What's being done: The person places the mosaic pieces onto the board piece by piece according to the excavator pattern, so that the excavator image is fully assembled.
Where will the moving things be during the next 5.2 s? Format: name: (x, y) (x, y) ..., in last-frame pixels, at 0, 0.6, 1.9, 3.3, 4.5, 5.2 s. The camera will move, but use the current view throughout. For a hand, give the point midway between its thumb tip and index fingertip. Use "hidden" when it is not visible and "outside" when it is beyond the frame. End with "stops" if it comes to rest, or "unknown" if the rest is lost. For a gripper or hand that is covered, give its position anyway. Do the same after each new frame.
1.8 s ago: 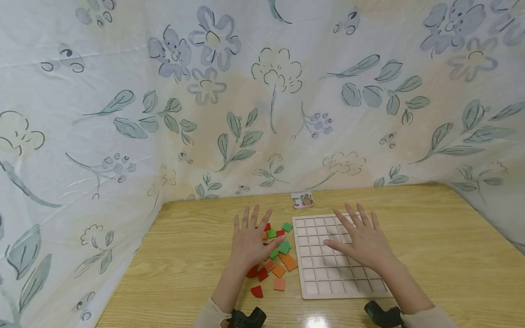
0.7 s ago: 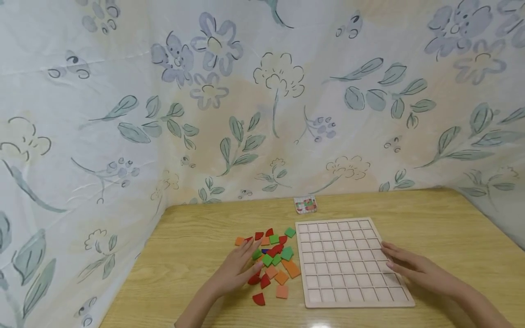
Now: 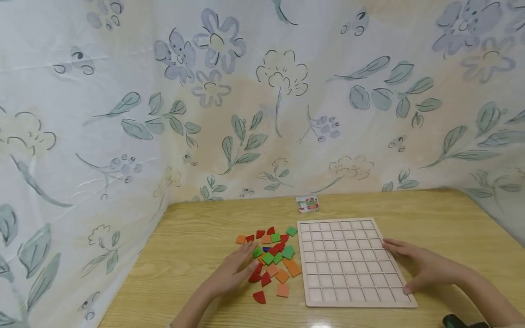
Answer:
orange square tile: (241, 239) (239, 239) (241, 240) (266, 236) (317, 241) (319, 243)
left hand: (259, 253) (243, 239) (244, 241) (271, 239) (322, 244) (324, 246)

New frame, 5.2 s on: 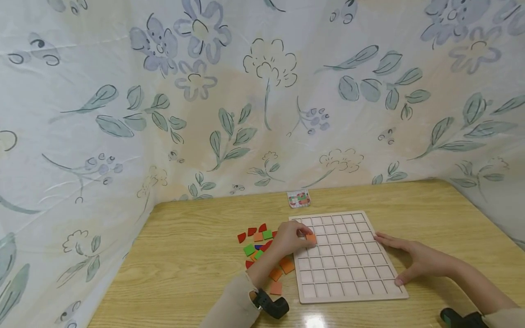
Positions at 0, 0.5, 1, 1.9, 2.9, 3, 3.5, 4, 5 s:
orange square tile: (311, 238) (311, 239) (312, 240) (322, 240) stops
left hand: (316, 242) (317, 242) (318, 242) (328, 242) (258, 228) (253, 229) (248, 236) (245, 238) (249, 235)

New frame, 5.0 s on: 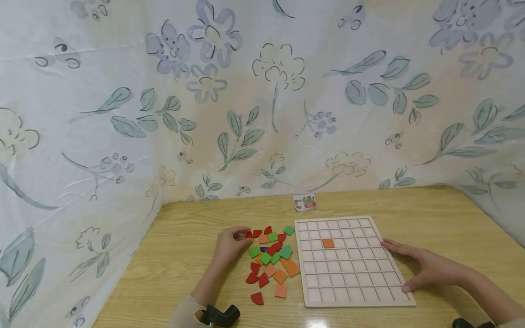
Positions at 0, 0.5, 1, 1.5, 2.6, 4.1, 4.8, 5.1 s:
red quarter-circle tile: (249, 234) (277, 235) (299, 240) (305, 242) stops
green square tile: (254, 251) (254, 251) (254, 251) (254, 251) (254, 251) (254, 251) (249, 245) (247, 242)
left hand: (254, 237) (281, 235) (304, 242) (309, 243) (295, 237) (254, 250) (250, 247) (249, 244)

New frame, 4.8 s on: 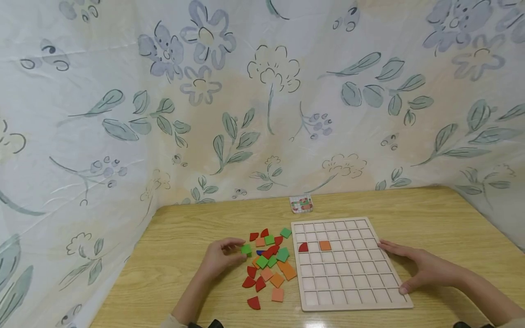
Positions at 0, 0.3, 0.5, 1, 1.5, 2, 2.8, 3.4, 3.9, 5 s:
green square tile: (246, 249) (244, 246) (248, 246) (276, 242) (309, 245) (314, 245) stops
left hand: (247, 251) (246, 248) (249, 248) (278, 245) (311, 247) (316, 246) (299, 243) (264, 242) (266, 251) (264, 263)

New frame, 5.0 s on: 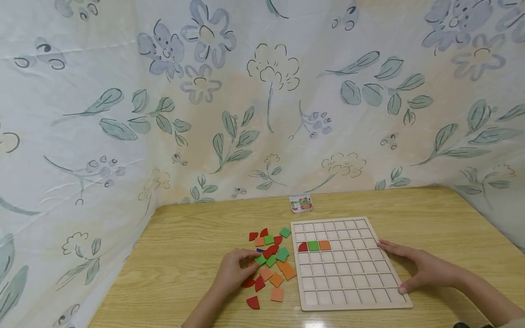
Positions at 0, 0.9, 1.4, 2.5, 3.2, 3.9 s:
green square tile: (261, 260) (259, 258) (256, 254) (297, 249) (304, 256) (304, 257)
left hand: (262, 262) (260, 261) (259, 258) (300, 252) (306, 256) (293, 247)

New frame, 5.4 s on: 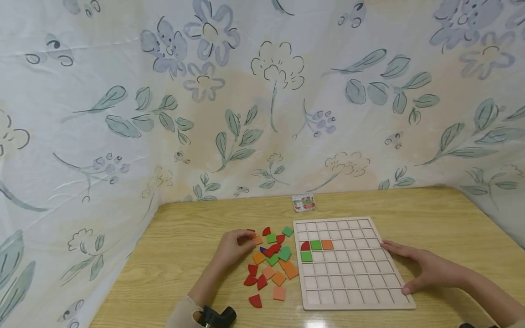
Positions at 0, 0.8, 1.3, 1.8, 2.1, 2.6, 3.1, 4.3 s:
salmon pink square tile: (258, 241) (258, 240) (263, 242) (281, 251) (294, 257) (305, 267) stops
left hand: (258, 241) (259, 240) (264, 244) (283, 252) (296, 259) (308, 268) (310, 271) (253, 231)

